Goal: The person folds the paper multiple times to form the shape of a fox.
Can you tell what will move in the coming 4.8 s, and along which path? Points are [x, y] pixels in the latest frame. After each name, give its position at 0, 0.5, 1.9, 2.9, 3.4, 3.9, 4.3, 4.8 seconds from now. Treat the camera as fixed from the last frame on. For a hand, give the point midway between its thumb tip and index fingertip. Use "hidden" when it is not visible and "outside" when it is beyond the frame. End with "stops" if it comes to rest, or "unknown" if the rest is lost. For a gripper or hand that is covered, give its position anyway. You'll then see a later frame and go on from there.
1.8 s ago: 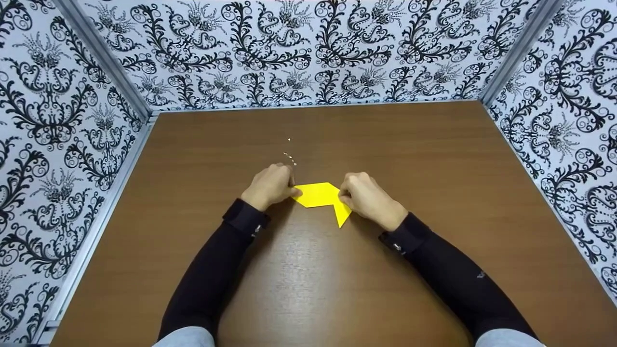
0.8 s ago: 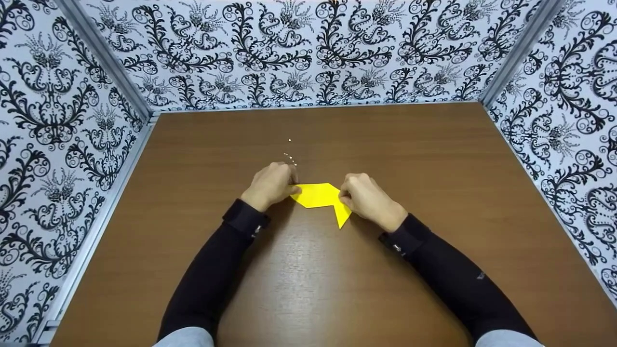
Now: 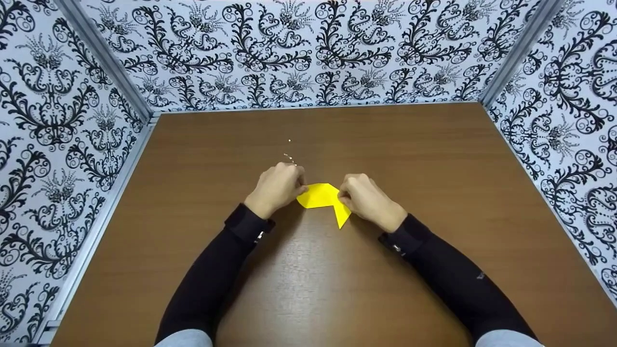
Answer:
yellow origami paper: [325, 197] [327, 198] [335, 205] stops
left hand: [307, 190] [313, 194] [329, 216] stops

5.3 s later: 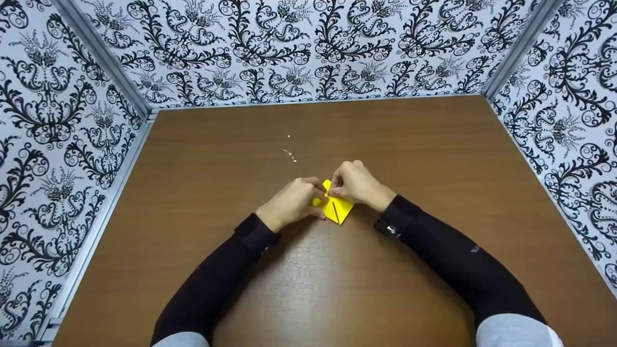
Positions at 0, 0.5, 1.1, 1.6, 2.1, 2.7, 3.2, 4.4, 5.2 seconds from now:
left hand: [329, 212] [325, 193] [325, 189] [321, 192] [317, 198] [311, 208] [305, 215] [335, 228] [338, 233]

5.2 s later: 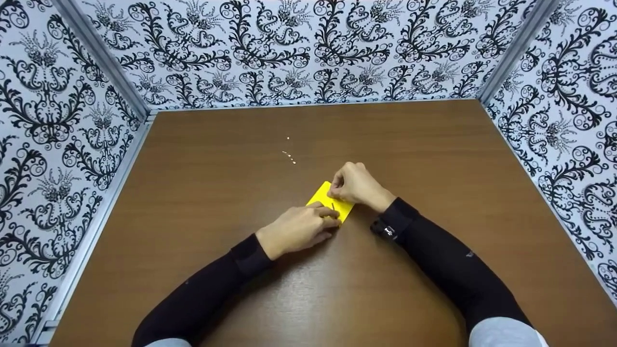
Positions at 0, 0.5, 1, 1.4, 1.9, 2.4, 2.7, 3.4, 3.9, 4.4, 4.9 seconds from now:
yellow origami paper: [332, 201] [332, 202] [332, 201] [333, 199] [333, 199] [333, 199] [333, 198] [333, 197] [335, 196] [338, 192] [337, 182]
left hand: [337, 234] [336, 233] [336, 233] [337, 232] [336, 232] [336, 231] [336, 231] [336, 231] [337, 229] [332, 206] [321, 187]
right hand: [334, 196] [333, 196] [333, 191] [333, 184] [333, 183] [332, 185] [333, 182] [332, 180] [334, 179] [337, 173] [340, 163]

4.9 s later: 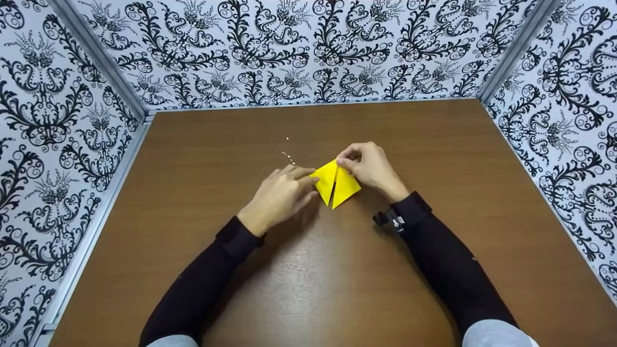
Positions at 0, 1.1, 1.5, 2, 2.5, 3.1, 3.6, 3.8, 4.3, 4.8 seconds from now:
yellow origami paper: [336, 183] [330, 156] [324, 163] [324, 176] [326, 183] [329, 185] stops
left hand: [321, 188] [296, 172] [291, 172] [288, 171] [290, 173] [291, 174] [295, 175] [298, 177] [310, 185] [325, 200]
right hand: [339, 164] [340, 150] [335, 160] [332, 187] [331, 206] [342, 187] [342, 193] stops

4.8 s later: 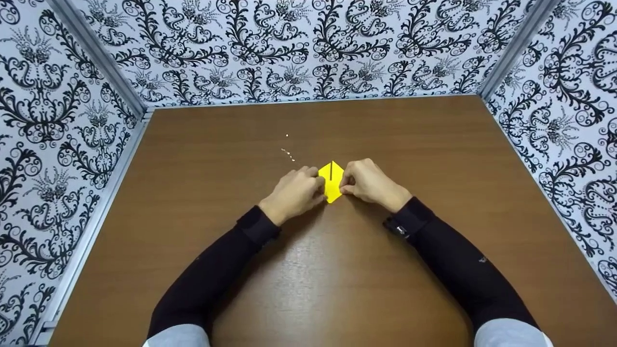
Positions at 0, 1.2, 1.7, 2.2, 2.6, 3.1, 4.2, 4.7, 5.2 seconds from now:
left hand: [325, 197] [327, 199] [316, 188] [306, 179] [305, 179] [316, 187] [323, 208] stops

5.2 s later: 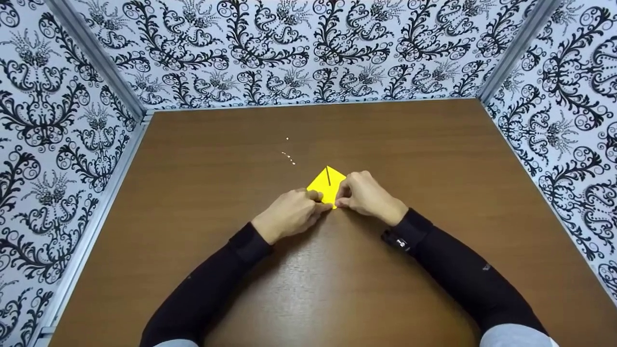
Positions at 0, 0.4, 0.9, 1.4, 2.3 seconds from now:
right hand: [337, 206] [341, 201] [352, 189] [357, 182] [360, 181]

